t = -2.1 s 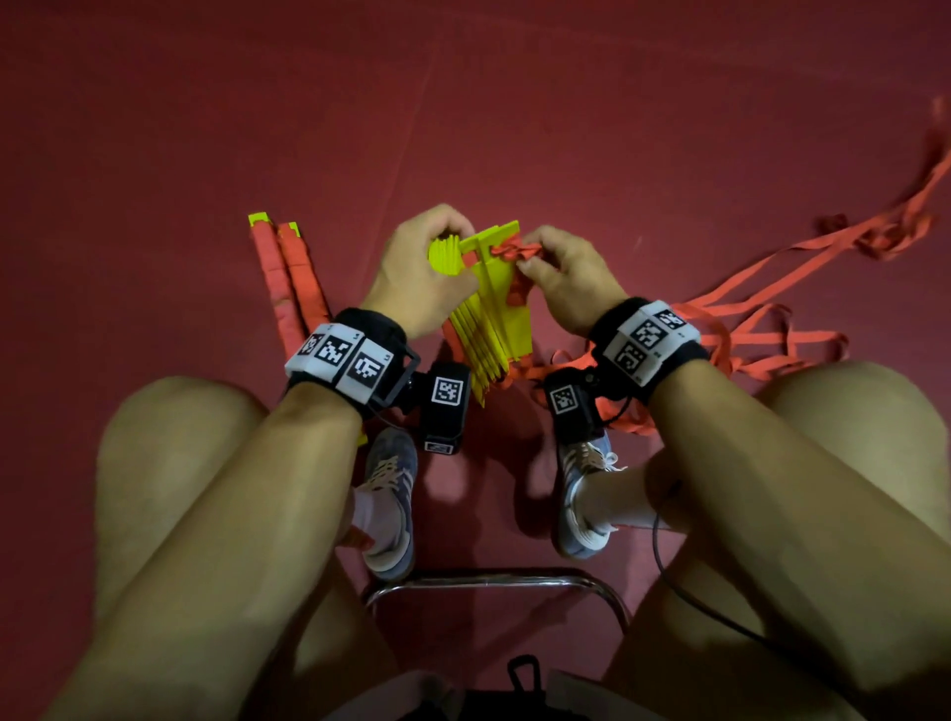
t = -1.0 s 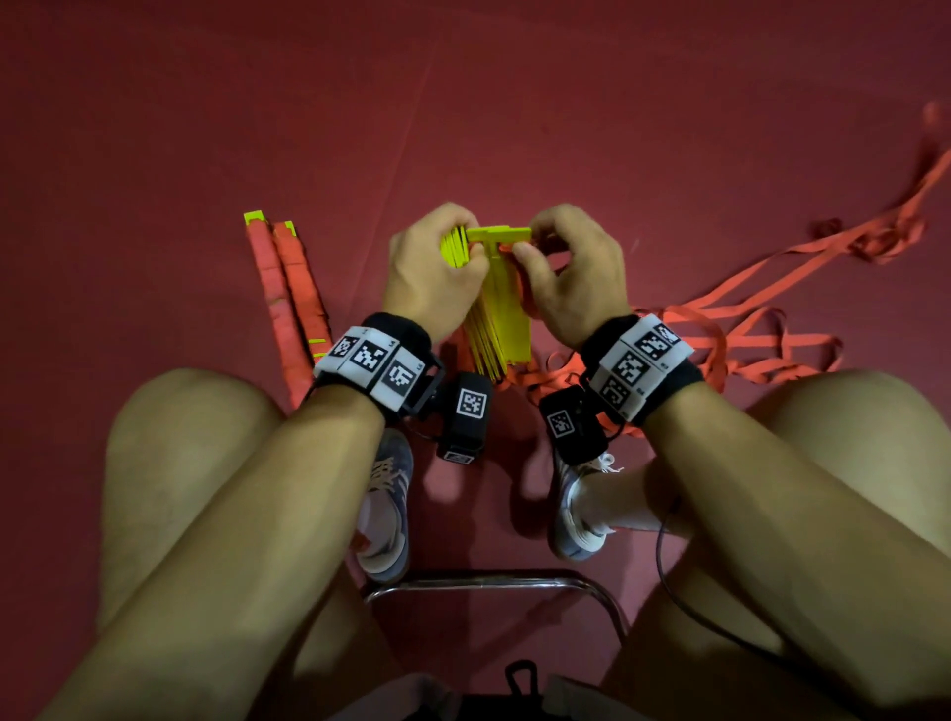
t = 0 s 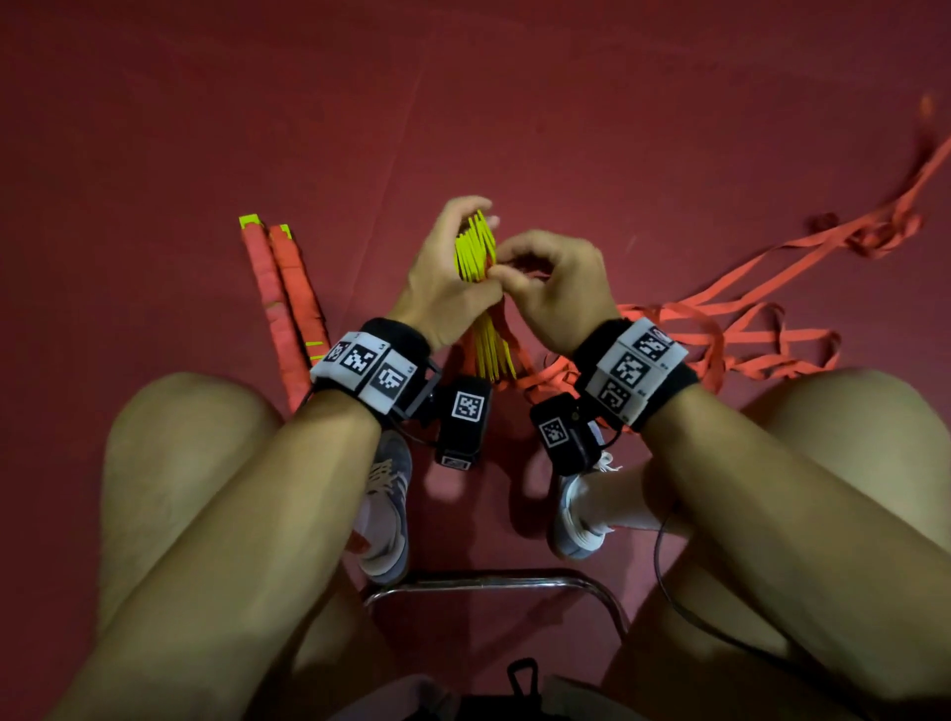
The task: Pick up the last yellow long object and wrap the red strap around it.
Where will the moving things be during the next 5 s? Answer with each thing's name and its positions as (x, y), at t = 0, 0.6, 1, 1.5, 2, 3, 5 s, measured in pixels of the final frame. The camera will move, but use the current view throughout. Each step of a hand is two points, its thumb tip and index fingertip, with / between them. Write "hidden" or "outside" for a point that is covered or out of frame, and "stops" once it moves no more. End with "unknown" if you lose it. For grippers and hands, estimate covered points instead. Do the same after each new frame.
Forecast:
bundle of yellow slats: (484, 297) (483, 304) (475, 299) outside hidden outside hidden
long red strap: (725, 312) (717, 316) (766, 333) (823, 617) outside (696, 539) outside
left hand: (506, 284)/(491, 216) (528, 261)/(499, 229) (552, 202)/(515, 193) unknown
right hand: (501, 269)/(493, 261) (433, 350)/(458, 278) (440, 293)/(443, 277) outside outside (367, 260)/(430, 243) unknown

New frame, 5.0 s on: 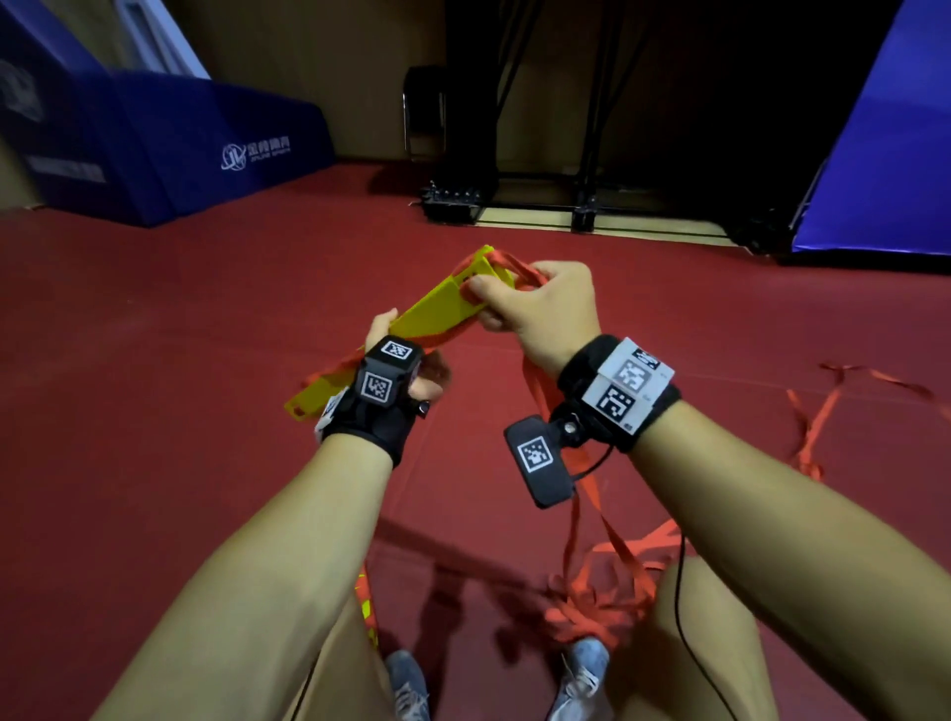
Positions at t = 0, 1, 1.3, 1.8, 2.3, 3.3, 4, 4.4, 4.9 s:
bundle of yellow slats: (401, 330) (317, 286) (310, 242) (381, 225) (427, 227) (448, 286) (459, 306) (463, 325) (445, 331)
long red strap: (606, 550) (518, 374) (496, 324) (546, 331) (616, 331) (603, 377) (589, 420) (602, 442) (629, 446)
left hand: (398, 303)/(421, 330) (352, 163)/(323, 112) (325, 61)/(288, 28) (424, 50)/(389, 20) (479, 70)/(448, 41) (493, 94)/(491, 109) (471, 190)/(480, 154) (473, 183)/(459, 149) (508, 209)/(479, 148)
right hand: (473, 281)/(496, 309) (275, 75)/(335, 117) outside/(328, 32) outside outside/(519, 22) (470, 69)/(505, 112) (468, 119)/(508, 124) (485, 137)/(492, 162) (476, 135)/(506, 188)

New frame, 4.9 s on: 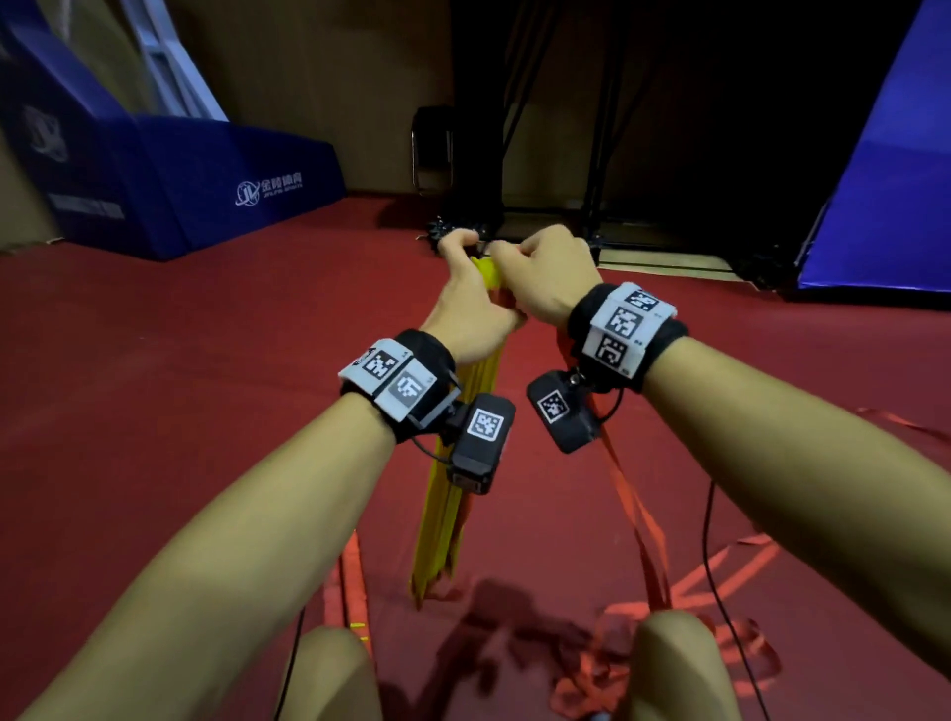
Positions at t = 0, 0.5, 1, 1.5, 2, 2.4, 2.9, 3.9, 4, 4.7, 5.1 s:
bundle of yellow slats: (458, 428) (504, 451) (484, 413) (500, 411) (453, 414) (444, 416) (479, 446) (532, 473) (532, 478) (509, 534) (500, 560)
long red strap: (651, 565) (633, 602) (619, 610) (631, 599) (644, 602) (648, 615) (638, 620) (696, 662) (702, 674) (636, 649) (594, 605)
left hand: (521, 306)/(492, 246) (503, 347)/(513, 281) (477, 348)/(504, 297) (525, 353)/(523, 318) (493, 305)/(488, 305) (478, 312)/(466, 314) (534, 340)/(485, 307) (584, 412)/(574, 379) (588, 413)/(572, 383) (556, 473)/(524, 438) (532, 509)/(528, 486)
right hand: (490, 240)/(519, 286) (492, 254)/(506, 301) (476, 369)/(480, 295) (494, 293)/(503, 279) (498, 260)/(511, 291) (427, 277)/(499, 305) (480, 262)/(500, 301) (544, 351)/(594, 383) (539, 362)/(598, 390) (513, 418)/(556, 452) (507, 452)/(514, 463)

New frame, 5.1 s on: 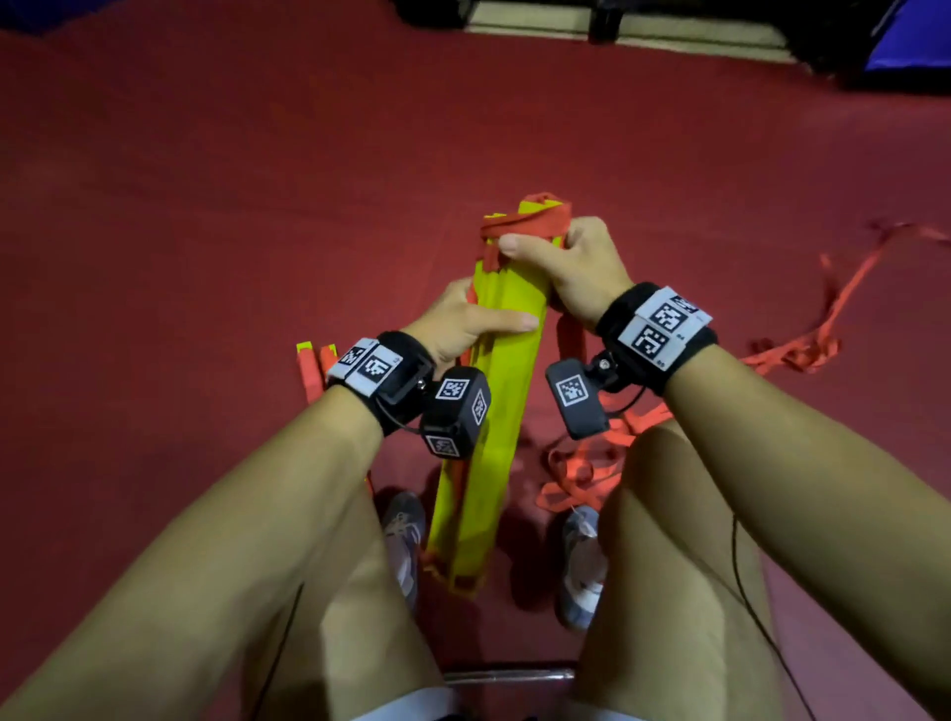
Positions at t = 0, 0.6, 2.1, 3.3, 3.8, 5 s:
bundle of yellow slats: (493, 389) (470, 389) (495, 389) (498, 383) (528, 352) (510, 360)
long red strap: (609, 439) (606, 424) (628, 406) (649, 391) (613, 416) (613, 420)
left hand: (537, 329)/(531, 300) (503, 341)/(493, 333) (533, 329)/(519, 316) (529, 330)/(532, 325) (546, 324)/(536, 305) (542, 315)/(537, 316)
right hand: (505, 254)/(515, 267) (490, 301)/(517, 325) (502, 294)/(533, 324) (500, 311)/(535, 333) (531, 280)/(550, 298) (531, 279)/(540, 307)

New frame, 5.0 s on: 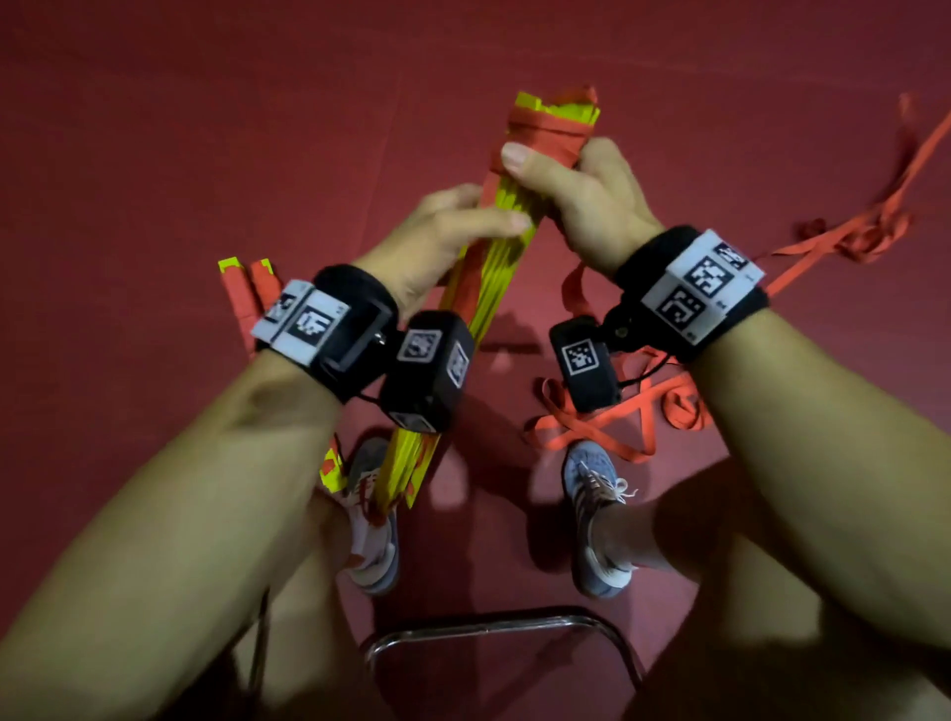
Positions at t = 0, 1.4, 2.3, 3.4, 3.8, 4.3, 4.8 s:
bundle of yellow slats: (475, 297) (489, 295) (451, 302) (443, 302) (439, 303) (435, 283) (476, 272)
long red strap: (646, 394) (640, 384) (623, 380) (626, 377) (621, 376) (620, 387) (614, 370)
left hand: (526, 216)/(520, 216) (542, 217)/(534, 216) (516, 227)/(485, 238) (503, 254)/(476, 242) (494, 229)/(484, 234) (491, 235)/(484, 233) (506, 229)/(509, 187)
right hand: (506, 145)/(524, 199) (478, 155)/(530, 199) (509, 158)/(517, 176) (491, 189)/(509, 205) (492, 196)/(486, 206) (435, 173)/(499, 215) (489, 115)/(491, 164)

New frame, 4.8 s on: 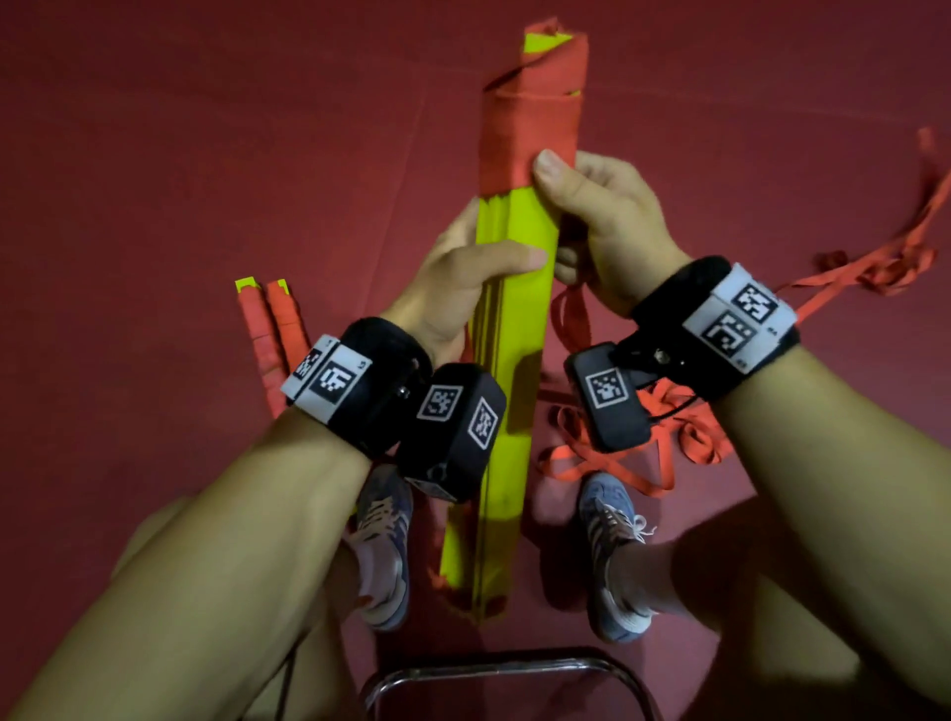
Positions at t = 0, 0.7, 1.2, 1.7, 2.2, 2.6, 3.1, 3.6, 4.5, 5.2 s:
bundle of yellow slats: (508, 315) (470, 332) (508, 315) (515, 348) (480, 365) (513, 328) (503, 336) (522, 320) (484, 369) (519, 346)
left hand: (542, 274)/(544, 230) (534, 278)/(518, 256) (542, 254)/(536, 255) (551, 271)/(558, 266) (542, 279)/(511, 254) (557, 247)/(567, 270) (540, 267)/(527, 259) (583, 263)/(555, 284) (544, 297)/(530, 307) (557, 301)/(563, 303)
right hand: (529, 160)/(527, 207) (514, 245)/(549, 248) (516, 192)/(534, 220) (511, 231)/(548, 242) (480, 234)/(556, 277) (541, 187)/(554, 246) (509, 239)/(552, 260) (546, 182)/(585, 226) (494, 236)/(562, 282) (517, 238)/(569, 272)

